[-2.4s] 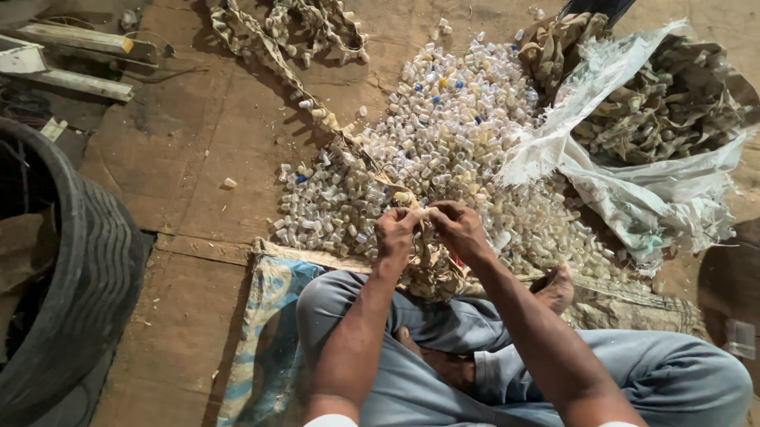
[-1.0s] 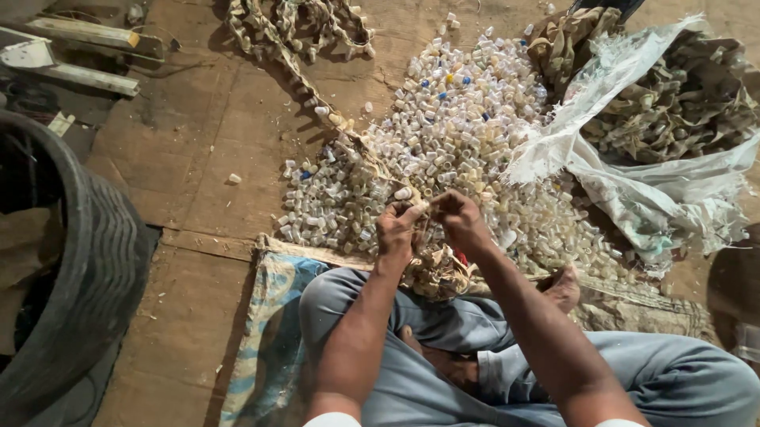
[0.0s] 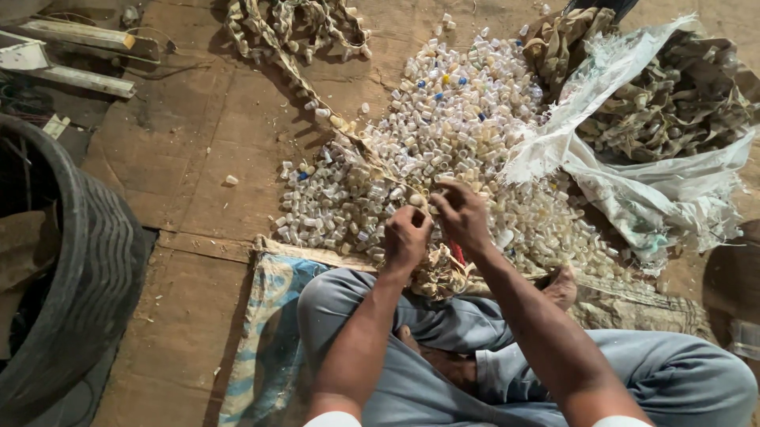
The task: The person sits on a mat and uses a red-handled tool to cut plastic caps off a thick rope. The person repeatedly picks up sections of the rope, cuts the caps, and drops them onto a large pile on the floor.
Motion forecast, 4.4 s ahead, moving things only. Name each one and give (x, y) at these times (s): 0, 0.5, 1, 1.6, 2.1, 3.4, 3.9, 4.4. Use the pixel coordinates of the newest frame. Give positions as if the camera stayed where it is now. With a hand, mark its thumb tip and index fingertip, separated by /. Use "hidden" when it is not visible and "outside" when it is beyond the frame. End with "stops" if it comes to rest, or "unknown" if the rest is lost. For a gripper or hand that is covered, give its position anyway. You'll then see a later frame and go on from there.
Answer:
left hand: (429, 218)/(420, 218) (420, 207)/(413, 202) (421, 208)/(411, 207) (421, 209)/(410, 208) (422, 211)/(411, 208) (420, 208)/(419, 210) stops
right hand: (435, 198)/(439, 185) (435, 199)/(431, 208) (430, 216)/(428, 211) (435, 207)/(433, 214) (457, 200)/(461, 187) (434, 207)/(434, 204) (466, 191)/(465, 178) (432, 192)/(431, 203)

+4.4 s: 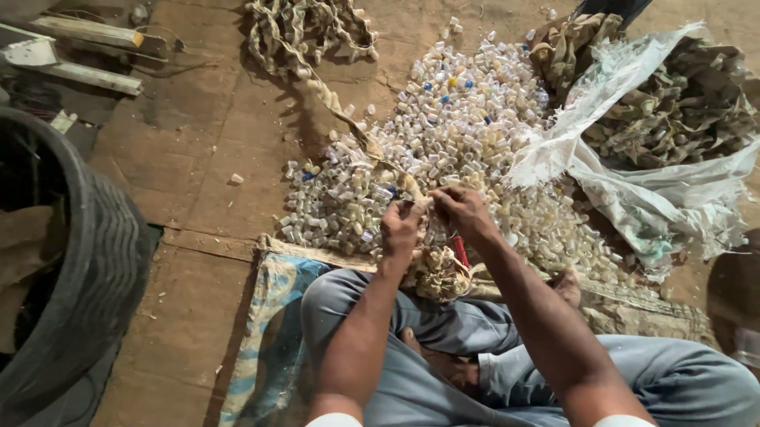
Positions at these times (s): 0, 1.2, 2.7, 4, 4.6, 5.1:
beige rope strip with plastic caps: (412, 190) (417, 195) (413, 191) (412, 201) (422, 205) (404, 196)
left hand: (424, 207)/(421, 209) (432, 218)/(426, 214) (424, 210)/(423, 213) (419, 214)/(415, 213) (432, 226)/(426, 221) (410, 210)/(411, 206)
right hand: (436, 192)/(434, 203) (430, 191)/(428, 196) (434, 195)/(433, 206) (437, 215)/(434, 212) (438, 202)/(435, 207) (428, 208)/(426, 201)

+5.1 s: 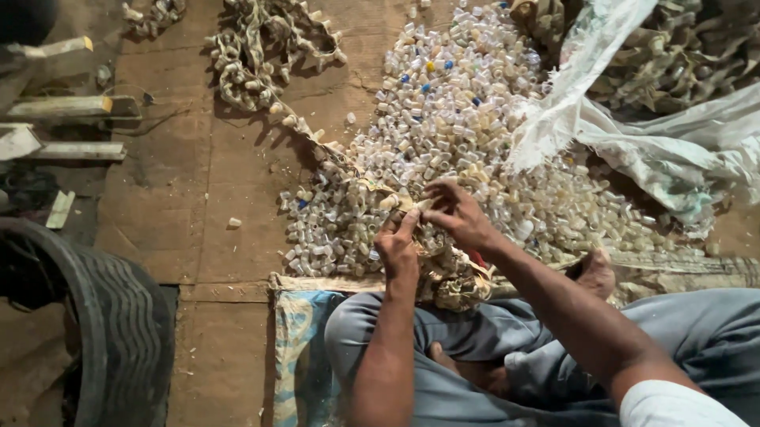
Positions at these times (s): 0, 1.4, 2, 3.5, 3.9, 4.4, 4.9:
beige rope strip with plastic caps: (403, 202) (425, 195) (420, 191) (419, 195) (419, 195) (429, 198) (416, 194)
left hand: (413, 213)/(413, 208) (436, 204)/(431, 206) (433, 204)/(427, 207) (429, 202)/(424, 207) (436, 212)/(431, 215) (449, 219)/(443, 221) (433, 201)/(430, 211)
right hand: (428, 210)/(426, 202) (451, 201)/(447, 208) (447, 205)/(441, 194) (448, 202)/(441, 198) (472, 182)/(466, 170) (448, 193)/(448, 200) (448, 200)/(447, 194)

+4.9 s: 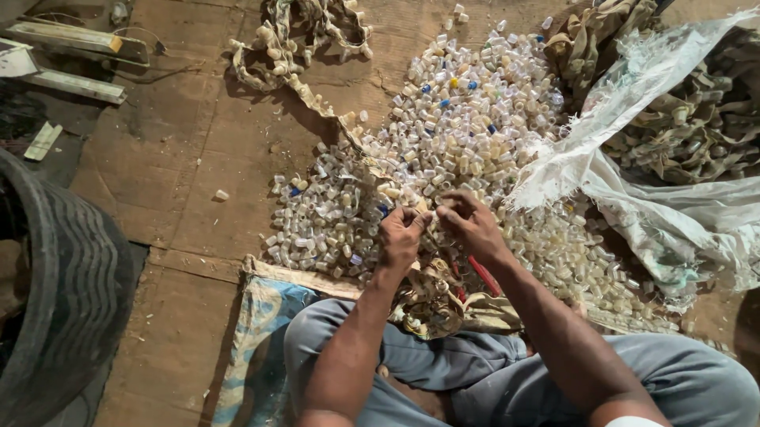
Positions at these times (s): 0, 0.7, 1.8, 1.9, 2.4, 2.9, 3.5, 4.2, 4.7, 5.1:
beige rope strip with plastic caps: (413, 202) (418, 198) (412, 197) (412, 197) (407, 203) (421, 198) (418, 198) (429, 197) (411, 201) (410, 201)
left hand: (428, 212)/(424, 221) (436, 230)/(431, 237) (427, 211)/(421, 215) (426, 212)/(420, 214) (424, 216)/(417, 220) (434, 219)/(425, 223) (429, 215)/(421, 218) (441, 225)/(431, 230) (424, 214)/(413, 216) (425, 214)/(415, 217)
right hand: (445, 215)/(444, 209) (455, 202)/(456, 192) (438, 217)/(437, 219) (439, 216)/(437, 212) (458, 204)/(458, 191) (449, 210)/(441, 212) (444, 216)/(440, 209) (451, 205)/(449, 201) (448, 217)/(443, 208) (451, 211)/(445, 205)

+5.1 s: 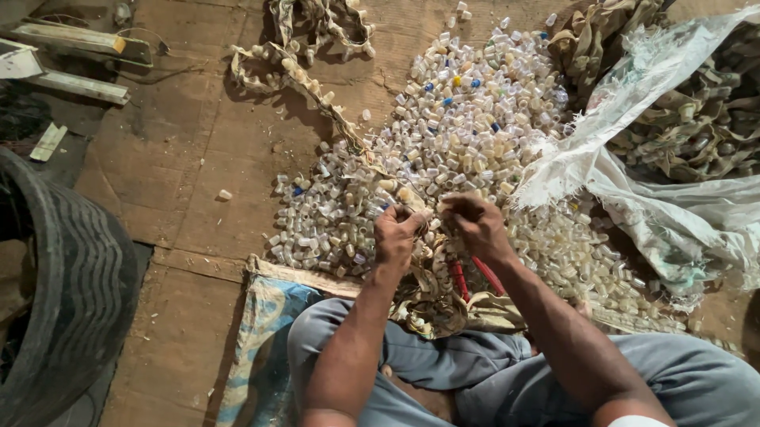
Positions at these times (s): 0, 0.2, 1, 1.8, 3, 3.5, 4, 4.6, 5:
beige rope strip with plastic caps: (411, 199) (415, 200) (417, 203) (417, 204) (415, 204) (415, 203) (428, 204) (417, 198) (420, 199)
left hand: (425, 213)/(415, 215) (435, 224)/(425, 228) (431, 211)/(418, 214) (431, 216)/(416, 218) (431, 214)/(415, 207) (434, 213)/(417, 205) (437, 225)/(424, 216) (432, 213)/(424, 223) (436, 214)/(428, 221)
right hand: (452, 209)/(446, 203) (457, 201)/(458, 187) (449, 210)/(445, 212) (452, 212)/(448, 211) (447, 211)/(440, 211) (447, 215)/(442, 206) (460, 203)/(459, 190) (442, 214)/(440, 207) (450, 213)/(446, 206)

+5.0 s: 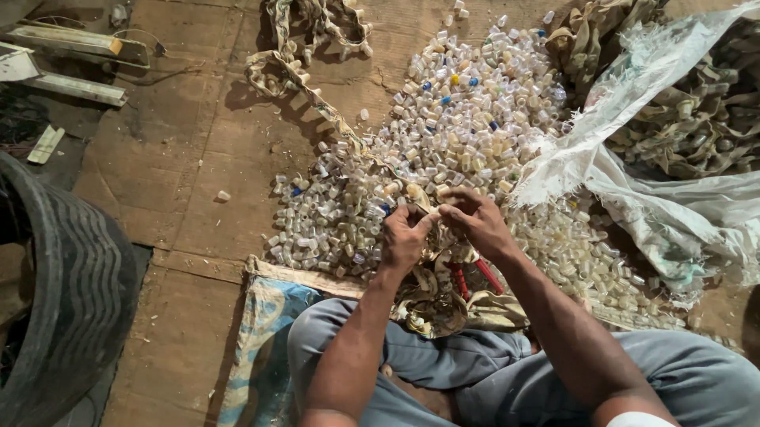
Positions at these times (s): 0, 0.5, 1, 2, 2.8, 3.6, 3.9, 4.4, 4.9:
beige rope strip with plastic caps: (419, 198) (433, 193) (420, 197) (433, 196) (430, 196) (421, 214) (453, 202) (457, 209) (447, 215)
left hand: (435, 213)/(428, 220) (447, 231)/(437, 232) (432, 213)/(423, 218) (440, 226)/(431, 225) (413, 207)/(412, 210) (420, 233)/(421, 221) (465, 285)/(434, 241) (416, 311)/(426, 270) (355, 285)/(350, 266)
right hand: (449, 212)/(446, 206) (453, 202)/(452, 191) (446, 208)/(444, 218) (457, 203)/(457, 187) (453, 204)/(446, 201) (445, 220)/(439, 215) (497, 193)/(491, 188) (519, 197)/(512, 194) (501, 211)/(499, 206)

